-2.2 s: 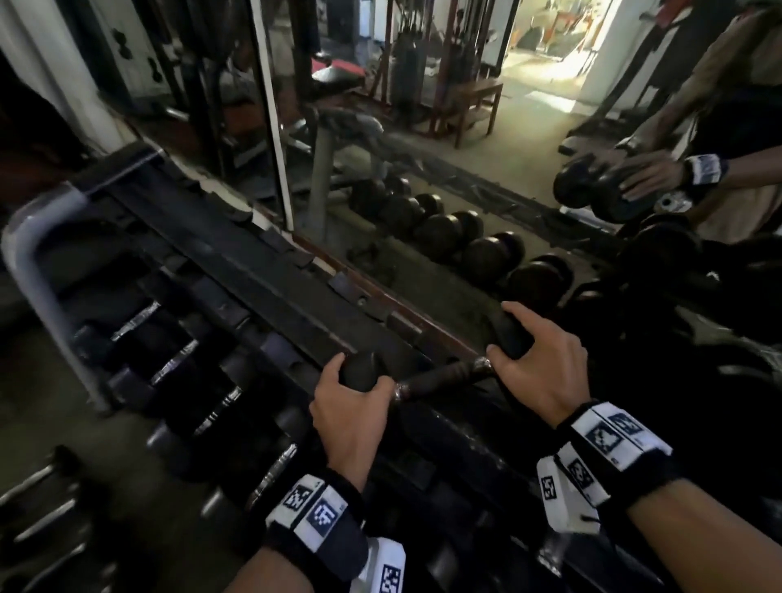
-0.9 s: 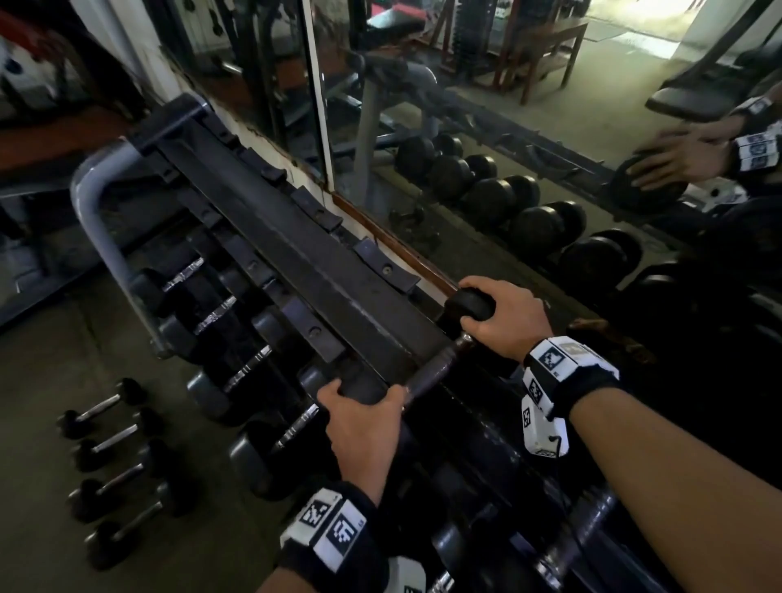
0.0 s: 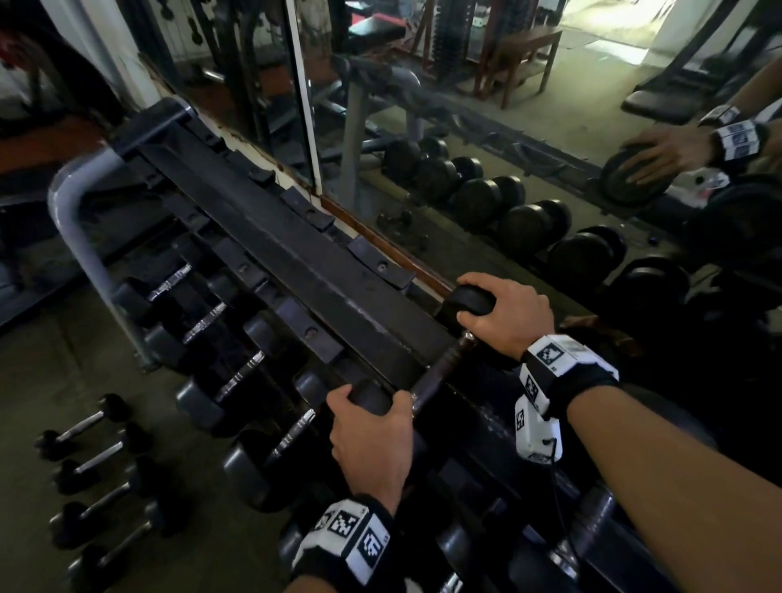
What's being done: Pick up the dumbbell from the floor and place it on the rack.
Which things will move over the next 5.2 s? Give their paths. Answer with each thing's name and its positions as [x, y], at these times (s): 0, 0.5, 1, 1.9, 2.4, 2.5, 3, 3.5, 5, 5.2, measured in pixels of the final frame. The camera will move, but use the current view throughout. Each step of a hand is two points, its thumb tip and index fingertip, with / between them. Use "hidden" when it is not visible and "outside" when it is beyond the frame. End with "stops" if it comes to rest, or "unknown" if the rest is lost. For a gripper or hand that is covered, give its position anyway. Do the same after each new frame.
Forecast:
black dumbbell with metal handle: [437, 373] [431, 373] [434, 372] [450, 348] stops
left hand: [400, 385]/[355, 381] [391, 382]/[353, 378] [395, 386]/[353, 382] [230, 474]/[210, 479] unknown
right hand: [460, 315]/[462, 280] [458, 311]/[460, 277] [459, 314]/[461, 279] [326, 406]/[333, 383] unknown

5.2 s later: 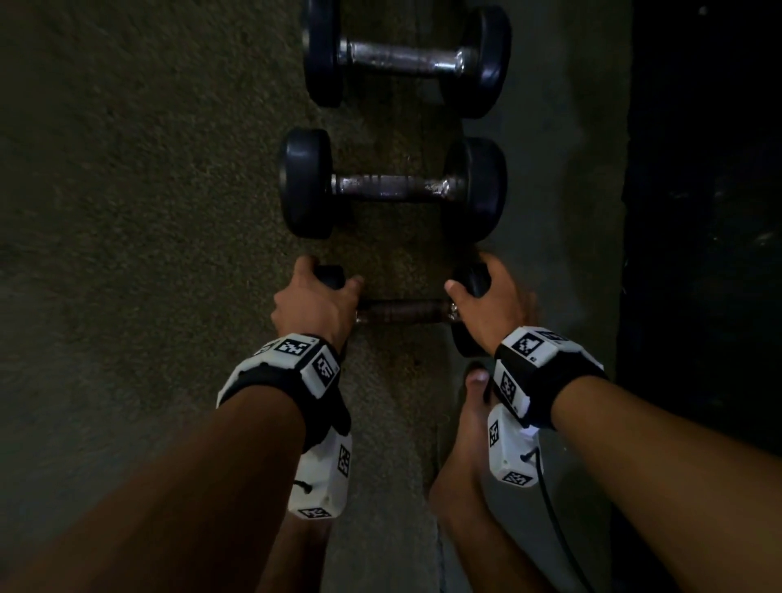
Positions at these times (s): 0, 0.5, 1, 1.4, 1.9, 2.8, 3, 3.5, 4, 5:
left hand: [354, 271]/[318, 261] [345, 298]/[309, 263] unknown
right hand: [450, 279]/[475, 252] [470, 308]/[499, 266] unknown

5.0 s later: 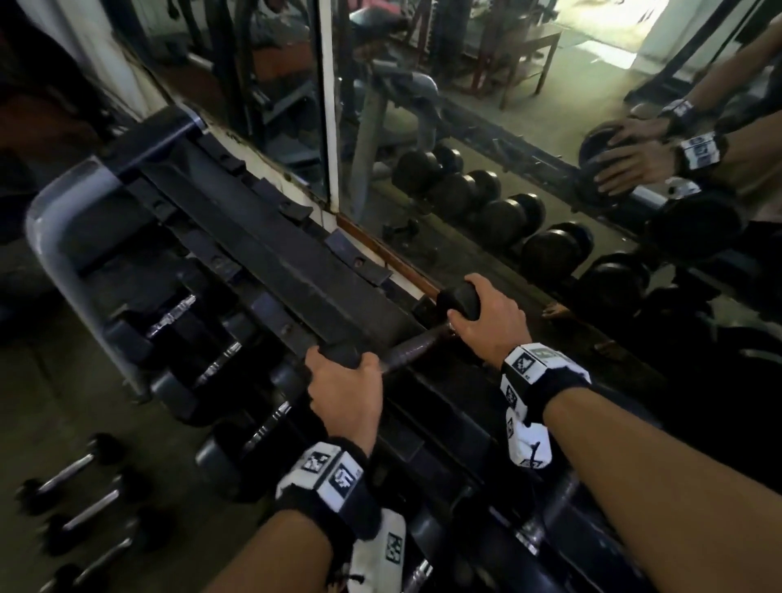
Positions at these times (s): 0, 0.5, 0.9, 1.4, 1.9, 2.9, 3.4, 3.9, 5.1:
black dumbbell with metal handle: [413, 348] [412, 369] [415, 376] [409, 372] [407, 374] [414, 440] [414, 440] hidden hidden
left hand: [366, 352]/[324, 348] [365, 379]/[324, 389] [373, 391]/[325, 402] [364, 384]/[323, 400] [365, 386]/[323, 399] [250, 437]/[218, 449] outside unknown
right hand: [449, 314]/[465, 280] [437, 319]/[437, 281] [434, 325]/[433, 290] [430, 320]/[427, 290] [430, 321]/[428, 290] [394, 375]/[411, 323] outside/[158, 562] unknown

